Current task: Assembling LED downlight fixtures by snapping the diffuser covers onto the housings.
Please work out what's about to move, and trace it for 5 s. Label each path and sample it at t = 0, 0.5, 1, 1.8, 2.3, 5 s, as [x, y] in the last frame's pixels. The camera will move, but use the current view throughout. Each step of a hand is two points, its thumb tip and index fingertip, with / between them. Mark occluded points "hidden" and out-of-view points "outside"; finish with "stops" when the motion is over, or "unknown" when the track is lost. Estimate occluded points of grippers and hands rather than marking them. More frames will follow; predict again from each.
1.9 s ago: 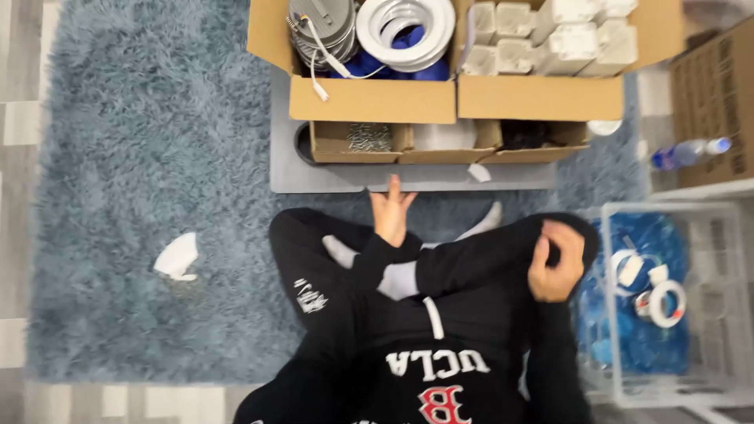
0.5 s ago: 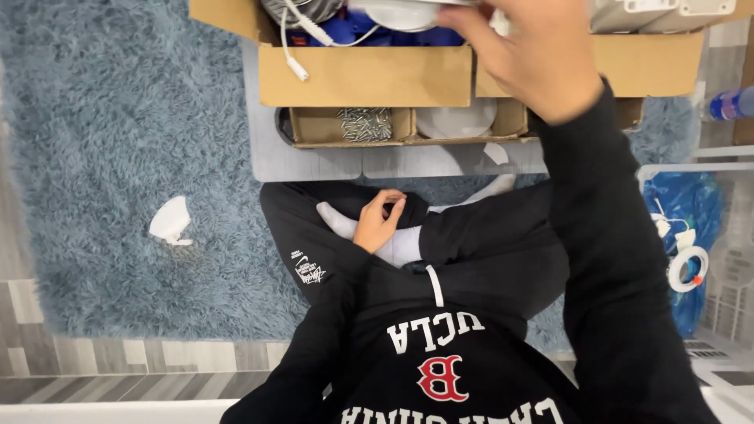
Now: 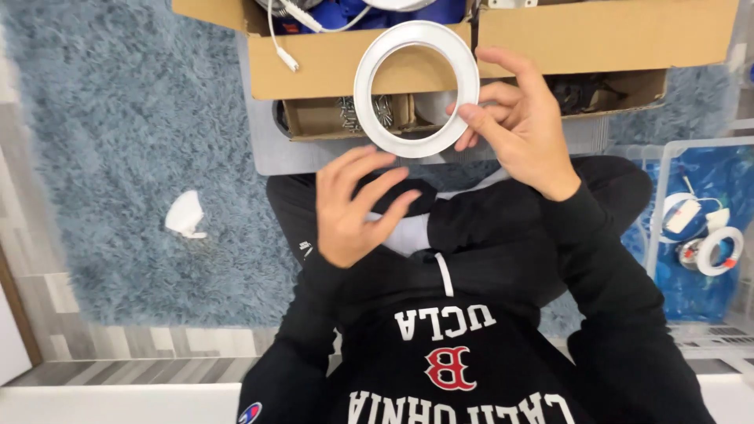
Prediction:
white trim ring: [416, 88] [413, 85] [409, 83] [425, 87] [450, 86] [448, 117]
frosted diffuser disc: [438, 115] [438, 115] [439, 118] [441, 122] [564, 156] [455, 105]
left hand: [413, 187]/[402, 172] [408, 146]/[410, 126] [408, 147]/[407, 126] [420, 147]/[418, 125] [448, 141]/[447, 132] unknown
right hand: [462, 110]/[475, 57] [460, 142]/[466, 133] [421, 132]/[443, 114] [483, 130]/[460, 126] [602, 159]/[618, 153] [493, 173]/[496, 139]

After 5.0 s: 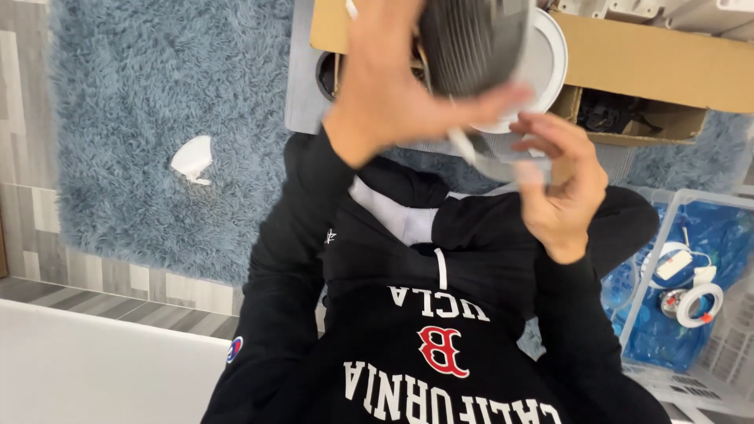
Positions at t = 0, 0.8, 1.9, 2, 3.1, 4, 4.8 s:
white trim ring: [518, 73] [518, 73] [518, 73] [518, 73] [523, 86] [528, 219] [459, 115]
gray finned LED housing with cable: hidden [540, 121] [510, 77] [509, 77] [512, 76] [479, 185] [419, 53]
right hand: [527, 162]/[537, 131] [574, 146]/[587, 113] [534, 87]/[555, 49] [531, 88]/[551, 52] [524, 82]/[546, 59] [471, 244]/[550, 103] [470, 105]/[471, 88]

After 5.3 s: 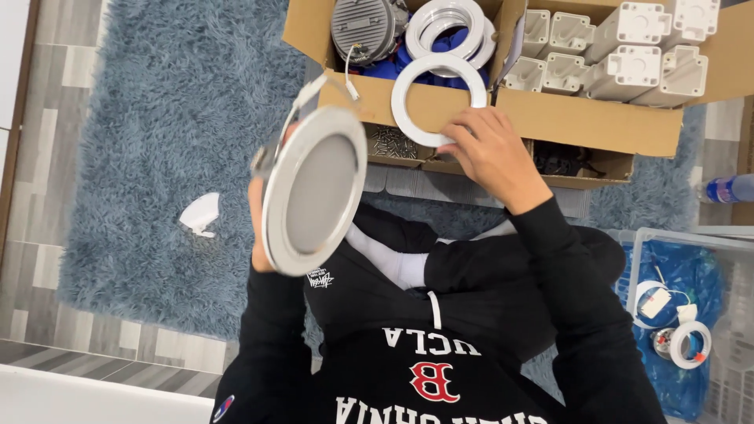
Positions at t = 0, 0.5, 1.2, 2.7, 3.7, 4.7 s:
white trim ring: [315, 191] [355, 251] [416, 230] [456, 239] [497, 269] [717, 313]
white trim ring: [439, 100] [454, 76] [450, 64] stops
frosted diffuser disc: [320, 192] [359, 251] [418, 228] hidden hidden [724, 313]
gray finned LED housing with cable: [271, 171] [327, 236] [398, 230] [440, 240] [463, 269] hidden
left hand: [274, 180]/[290, 124] [328, 245]/[353, 207] [404, 249]/[403, 195] [449, 258]/[440, 206] [480, 308]/[472, 234] [457, 272]/[461, 256]
right hand: [439, 144]/[449, 133] [447, 129]/[449, 114] [444, 235]/[439, 166] [464, 272]/[465, 196] [515, 277]/[479, 223] [725, 323]/[743, 327]

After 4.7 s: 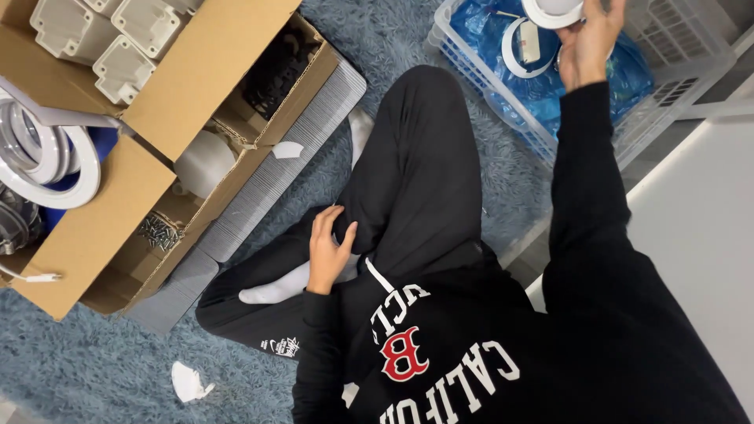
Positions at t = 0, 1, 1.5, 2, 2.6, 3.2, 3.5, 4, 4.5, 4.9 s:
white trim ring: [556, 7] outside stops
white trim ring: [42, 153] [42, 153] [33, 138] [23, 122] [39, 237] [83, 206] [75, 214] [114, 195] [140, 182] [119, 195]
frosted diffuser disc: [557, 4] outside stops
frosted diffuser disc: [205, 164] [205, 164] [205, 164] [205, 164] hidden hidden hidden [235, 154] [281, 133] [263, 171]
left hand: [353, 225]/[343, 207] [296, 246]/[289, 226] unknown
right hand: outside outside [405, 73]/[407, 58] [237, 191]/[227, 171] [175, 237]/[179, 197] [201, 231]/[181, 187] [202, 201]/[212, 166] [241, 141]/[243, 152] [286, 115]/[295, 98] [275, 154]/[273, 136]

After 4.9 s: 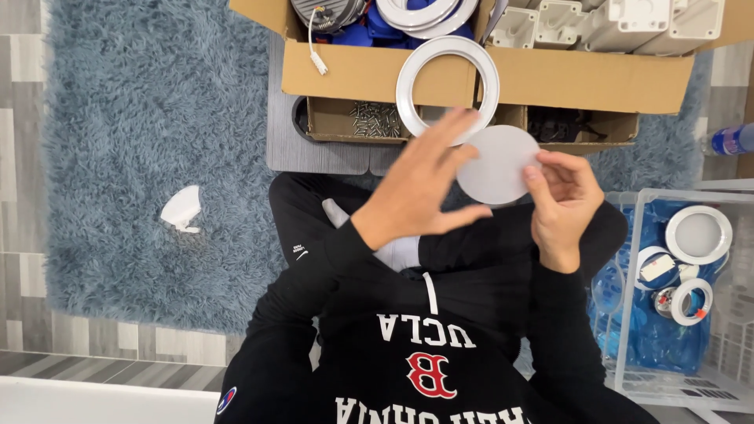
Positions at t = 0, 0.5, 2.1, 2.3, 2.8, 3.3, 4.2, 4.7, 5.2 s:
frosted diffuser disc: [498, 165] [468, 111] [449, 91] [449, 91] hidden hidden hidden hidden hidden
gray finned LED housing with cable: [326, 8] [326, 8] hidden outside [451, 89] [492, 118] [454, 91] stops
left hand: [490, 209]/[475, 155] [479, 157]/[468, 93] unknown
right hand: [528, 166]/[544, 157] [527, 168]/[530, 152] [536, 171]/[522, 166] [536, 171]/[521, 167] [476, 171]/[512, 130] [521, 154]/[551, 119] [485, 107]/[485, 84] [482, 109]/[481, 87] [475, 110]/[480, 84]

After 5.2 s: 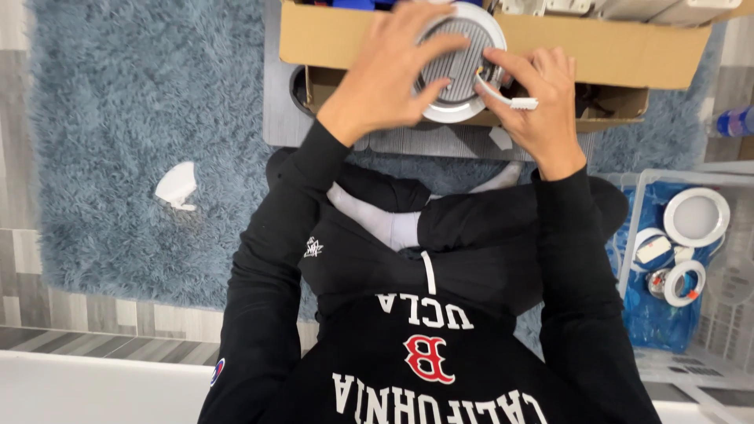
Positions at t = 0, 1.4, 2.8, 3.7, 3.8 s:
white trim ring: [455, 62] [494, 148] [497, 164] [701, 247] [692, 239]
gray finned LED housing with cable: [456, 59] [468, 148] [471, 168] [684, 247] hidden
left hand: [452, 84]/[463, 36] [481, 193]/[490, 104] [488, 204]/[483, 122] [435, 231]/[438, 204] [431, 229]/[432, 204]
right hand: [478, 81]/[484, 53] [457, 223]/[523, 89] [482, 187]/[472, 92] [689, 227]/[740, 227] [671, 220]/[732, 220]

